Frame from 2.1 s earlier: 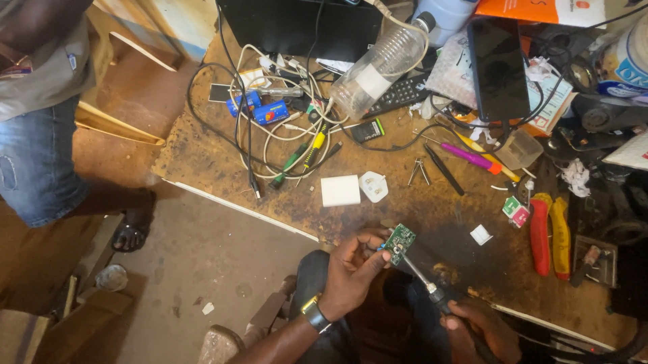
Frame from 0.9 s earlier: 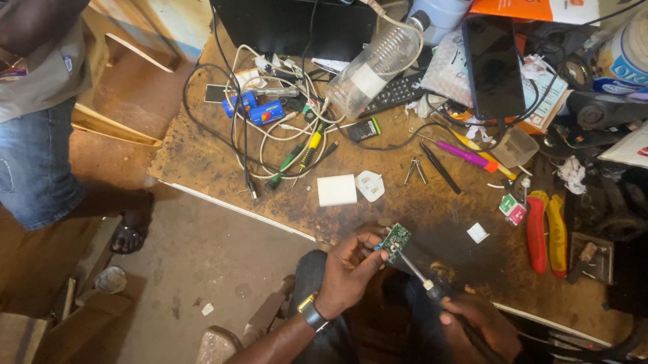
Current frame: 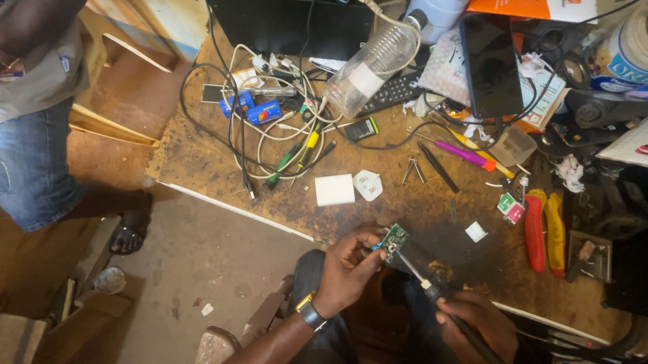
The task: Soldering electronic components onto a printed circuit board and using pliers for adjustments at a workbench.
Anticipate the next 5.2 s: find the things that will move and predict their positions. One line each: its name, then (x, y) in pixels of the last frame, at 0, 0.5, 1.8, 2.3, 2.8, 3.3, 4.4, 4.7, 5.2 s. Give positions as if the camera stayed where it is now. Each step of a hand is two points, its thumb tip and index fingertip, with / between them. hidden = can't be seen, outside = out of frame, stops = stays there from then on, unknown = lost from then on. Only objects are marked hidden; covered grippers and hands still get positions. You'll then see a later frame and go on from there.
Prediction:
right hand: (440, 318)/(438, 308) (439, 318)/(438, 307) (438, 318)/(437, 306) (436, 318)/(437, 306) (440, 319)/(439, 304) (442, 313)/(443, 302) (446, 315)/(445, 304) (444, 314)/(446, 304) (451, 314)/(453, 304)

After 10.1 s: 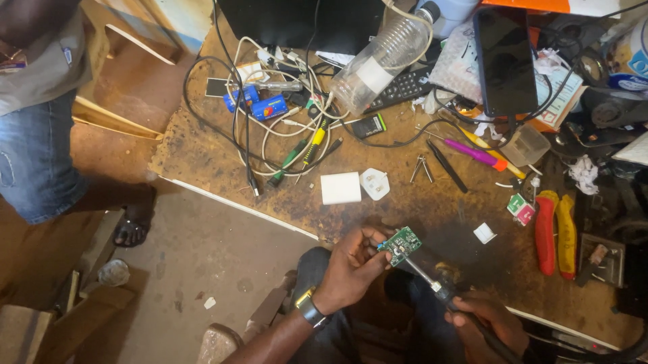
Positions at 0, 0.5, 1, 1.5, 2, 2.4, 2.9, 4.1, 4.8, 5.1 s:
small green circuit board: (401, 246) (402, 247) (402, 248) (402, 249) (402, 250) (402, 249) (401, 250) (396, 259) stops
black-handled soldering iron: (447, 298) (447, 298) (449, 299) (448, 301) (447, 302) (447, 301) (447, 302) (438, 319) (442, 313) (458, 317)
right hand: (455, 317)/(456, 302) (456, 317)/(456, 304) (455, 320)/(458, 308) (452, 324)/(452, 308) (451, 323)/(451, 310) (450, 324)/(450, 309) (453, 322)/(452, 311) (442, 339)/(441, 324) (453, 330)/(449, 314) (468, 337)/(464, 321)

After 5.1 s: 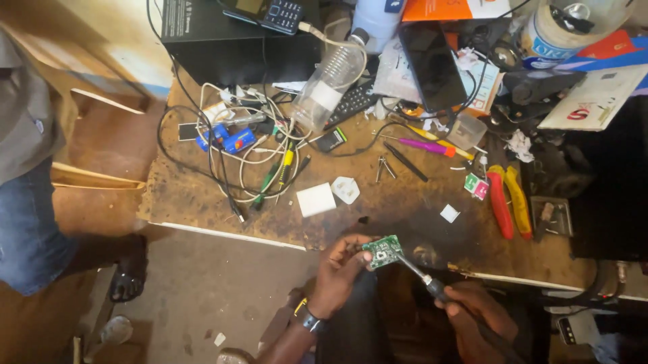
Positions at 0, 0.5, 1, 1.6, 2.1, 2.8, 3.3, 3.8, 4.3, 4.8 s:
small green circuit board: (382, 252) (383, 245) (391, 233) (384, 233) stops
black-handled soldering iron: (438, 291) (437, 292) (437, 284) (429, 284) stops
left hand: (370, 254)/(370, 243) (369, 245)/(372, 234) (378, 229)/(382, 219) (371, 232)/(376, 223) stops
right hand: (450, 306)/(444, 294) (443, 312)/(447, 296) (440, 300)/(445, 289) (434, 298)/(436, 287) (429, 296)/(433, 287) stops

